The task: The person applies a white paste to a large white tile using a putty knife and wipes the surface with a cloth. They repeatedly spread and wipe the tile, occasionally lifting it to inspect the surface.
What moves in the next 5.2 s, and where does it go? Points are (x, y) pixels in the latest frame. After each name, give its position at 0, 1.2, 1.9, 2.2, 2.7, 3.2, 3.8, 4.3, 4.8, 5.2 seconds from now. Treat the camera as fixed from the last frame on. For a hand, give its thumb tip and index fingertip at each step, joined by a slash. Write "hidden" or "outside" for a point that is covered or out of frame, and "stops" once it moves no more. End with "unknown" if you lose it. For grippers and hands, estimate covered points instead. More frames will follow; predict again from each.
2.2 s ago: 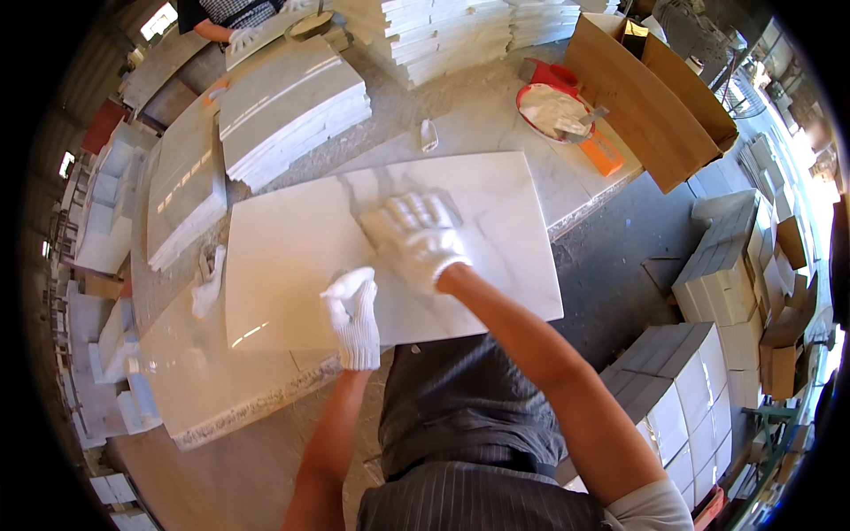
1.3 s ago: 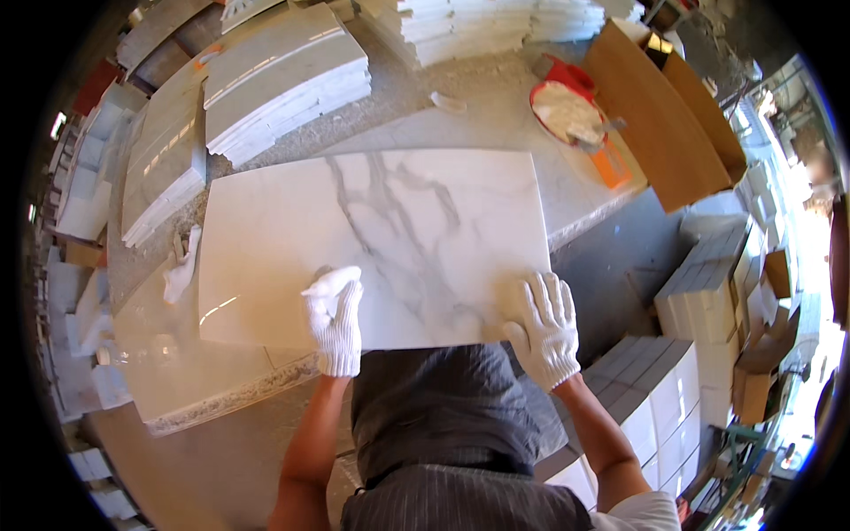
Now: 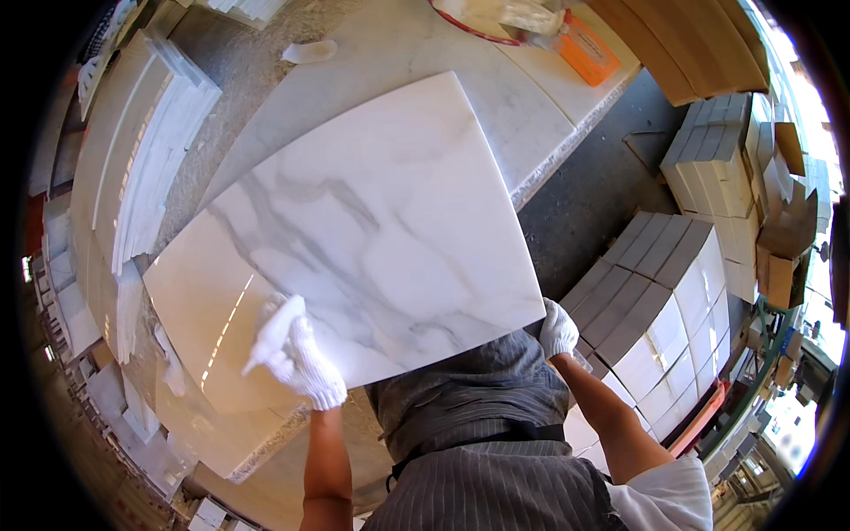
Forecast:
small white squeeze bottle: (271, 337) (254, 292) (323, 291) (324, 293) (324, 291) (323, 295) (320, 291) (307, 292) (308, 295) (363, 275)
flat metal putty blade: (530, 17) (530, 17) (538, 13) (540, 11) (508, 26) (505, 26) (543, 135) (536, 203) (538, 208) (583, 241)
left hand: (295, 315)/(272, 305) (278, 282)/(253, 276) (350, 289)/(325, 274) (350, 291)/(321, 275) (350, 291)/(320, 273) (348, 291)/(323, 279) (346, 290)/(317, 272) (327, 292)/(298, 274) (336, 286)/(297, 278) (388, 276)/(350, 254)
right hand: (548, 309)/(542, 303) (549, 278)/(555, 268) (544, 38)/(538, 17) (571, 22)/(558, 15) (536, 31)/(524, 23) (535, 34)/(521, 28) (584, 152)/(568, 137) (564, 223)/(558, 204) (565, 234)/(559, 203) (590, 263)/(573, 261)

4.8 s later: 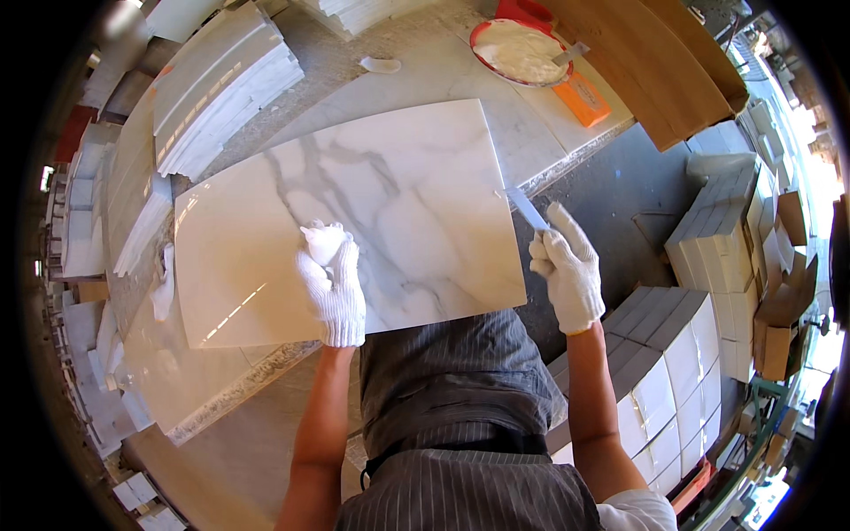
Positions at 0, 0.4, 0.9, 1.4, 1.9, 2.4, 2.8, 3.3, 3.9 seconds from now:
small white squeeze bottle: (323, 243) (375, 234) (412, 217) (411, 218) (412, 218) (408, 217) (407, 215) (405, 215) (413, 213)
flat metal putty blade: (529, 211) (562, 228) (514, 236) (526, 220) (505, 207) (505, 208) (507, 205) (505, 207) (515, 216)
left hand: (349, 242)/(318, 227) (395, 240)/(369, 215) (432, 229)/(412, 204) (428, 230)/(409, 203) stops
right hand: (549, 235)/(548, 213) (568, 249)/(553, 249) (530, 259)/(522, 247) (535, 248)/(530, 217) (519, 235)/(515, 207) (523, 237)/(516, 210) (525, 237)/(516, 209) (524, 241)/(511, 212) (531, 247)/(520, 219)

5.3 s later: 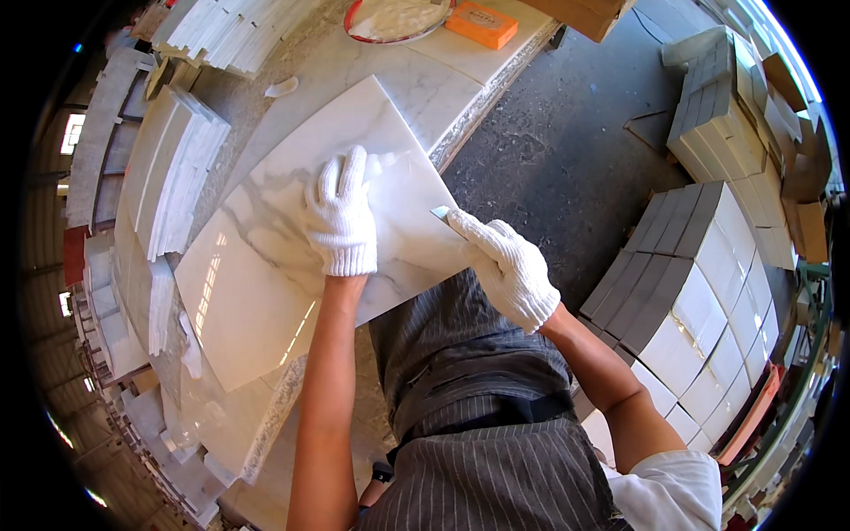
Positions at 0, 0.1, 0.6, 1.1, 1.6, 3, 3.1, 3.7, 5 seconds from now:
small white squeeze bottle: (368, 167) (368, 168) (373, 168) (376, 168) (378, 167) (253, 270) (254, 270) (251, 264) (250, 263)
flat metal putty blade: (446, 215) (445, 215) (446, 214) (446, 214) (447, 213) (394, 32) (394, 32) (359, 143) (345, 181)
left hand: (360, 187)/(356, 149) (359, 187)/(356, 149) (360, 186)/(361, 149) (360, 185)/(362, 150) (360, 183)/(365, 151) (264, 273)/(244, 268) (264, 273)/(244, 268) (263, 266)/(248, 261) (260, 263)/(249, 260)
right hand: (475, 249)/(453, 216) (473, 248)/(453, 217) (471, 247)/(454, 215) (471, 248)/(456, 214) (472, 246)/(456, 214) (400, 34)/(395, 28) (401, 33)/(395, 26) (374, 156)/(366, 138) (365, 194)/(353, 175)

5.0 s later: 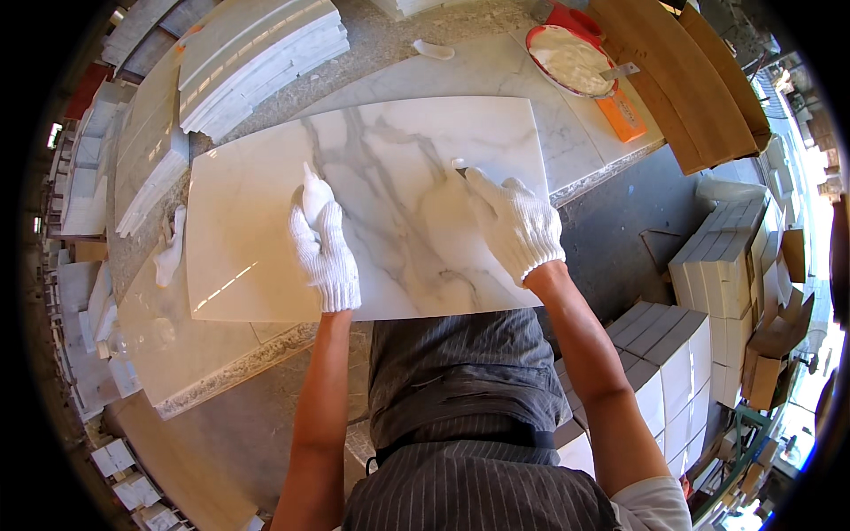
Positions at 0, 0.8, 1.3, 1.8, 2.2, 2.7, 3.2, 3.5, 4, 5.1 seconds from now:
small white squeeze bottle: (315, 196) (312, 197) (314, 195) (315, 192) (318, 190) (351, 183) (346, 185) (364, 175) (416, 162) (420, 162)
flat metal putty blade: (467, 175) (468, 180) (465, 179) (465, 173) (459, 160) (495, 188) (488, 221) (465, 220) (468, 228) (466, 229)
left hand: (330, 203)/(312, 192) (328, 205)/(305, 190) (328, 204)/(307, 186) (330, 201)/(308, 185) (334, 201)/(312, 183) (362, 195)/(346, 169) (355, 199)/(340, 180) (362, 194)/(354, 166) (400, 176)/(407, 143) (395, 174)/(406, 144)
right hand: (483, 199)/(476, 174) (493, 211)/(479, 189) (488, 211)/(473, 189) (483, 207)/(471, 186) (484, 194)/(469, 167) (516, 225)/(502, 189) (499, 253)/(491, 214) (486, 256)/(476, 219) (485, 264)/(478, 229) (479, 266)/(481, 228)

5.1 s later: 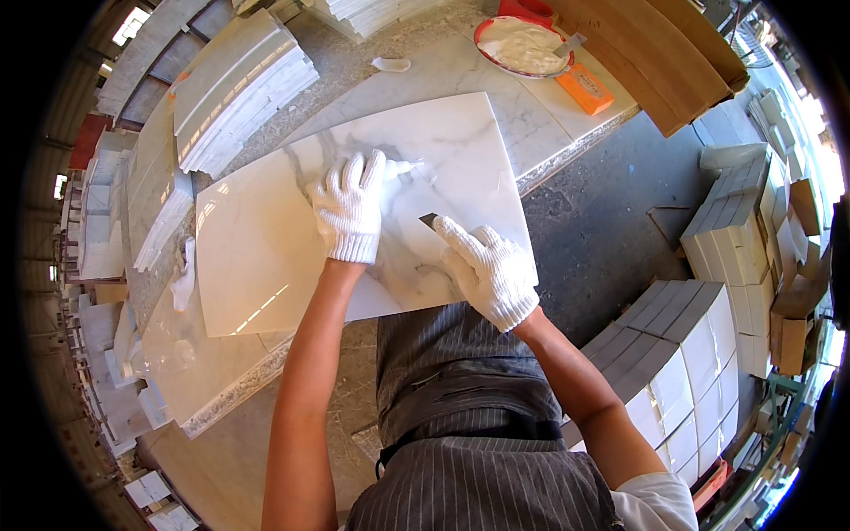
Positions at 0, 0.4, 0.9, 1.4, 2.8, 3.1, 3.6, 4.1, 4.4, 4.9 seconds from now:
small white squeeze bottle: (392, 170) (390, 169) (353, 168) (228, 289) (235, 287) (235, 286) (234, 283) stops
flat metal putty blade: (433, 223) (434, 222) (439, 225) (418, 288) (519, 63) (518, 63) (459, 137) (403, 199) (392, 194) (394, 200)
left hand: (371, 184)/(376, 155) (379, 184)/(375, 155) (368, 183)/(346, 159) (244, 282)/(224, 281) (250, 283)/(227, 281) (249, 282)/(232, 281) (251, 279)/(234, 276) stops
right hand: (452, 257)/(446, 220) (455, 254)/(444, 219) (458, 252)/(445, 221) (434, 314)/(418, 277) (522, 67)/(514, 56) (527, 67)/(518, 57) (478, 155)/(469, 134) (419, 211)/(412, 191) (407, 211)/(395, 188) (411, 216)/(406, 195)

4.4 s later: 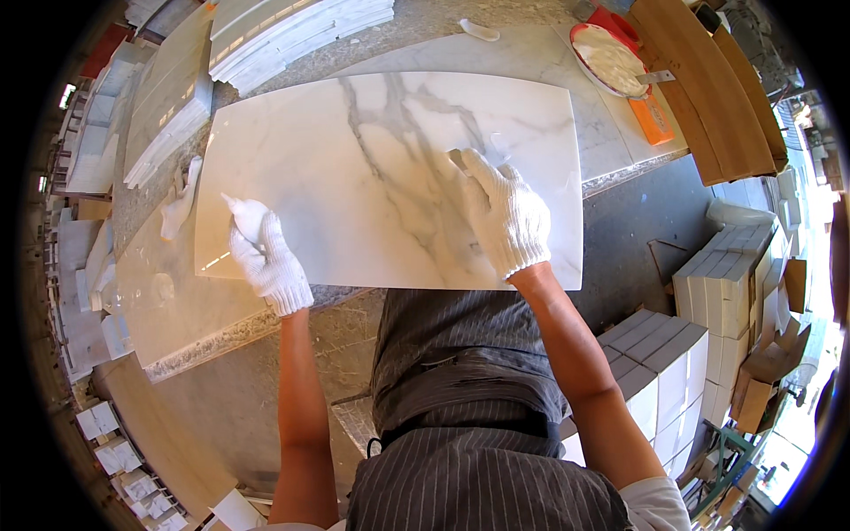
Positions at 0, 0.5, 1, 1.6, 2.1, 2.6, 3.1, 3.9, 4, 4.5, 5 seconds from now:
small white squeeze bottle: (247, 216) (248, 216) (249, 217) (247, 216) (247, 214) (248, 214) (318, 178) (397, 155) stops
flat metal putty blade: (461, 162) (460, 168) (455, 169) (451, 156) (451, 154) (449, 155) (458, 189) (462, 200) stops
left hand: (268, 216)/(241, 210) (269, 213)/(242, 211) (269, 215)/(243, 212) (268, 215)/(242, 209) (269, 214)/(241, 210) (269, 213)/(245, 208) (327, 193)/(302, 167) (374, 167)/(384, 136) stops
right hand: (472, 183)/(467, 156) (477, 190)/(473, 167) (473, 192)/(466, 166) (469, 183)/(461, 161) (468, 182)/(459, 156) (464, 185)/(457, 161) (478, 225)/(471, 192) (476, 238)/(478, 202) stops

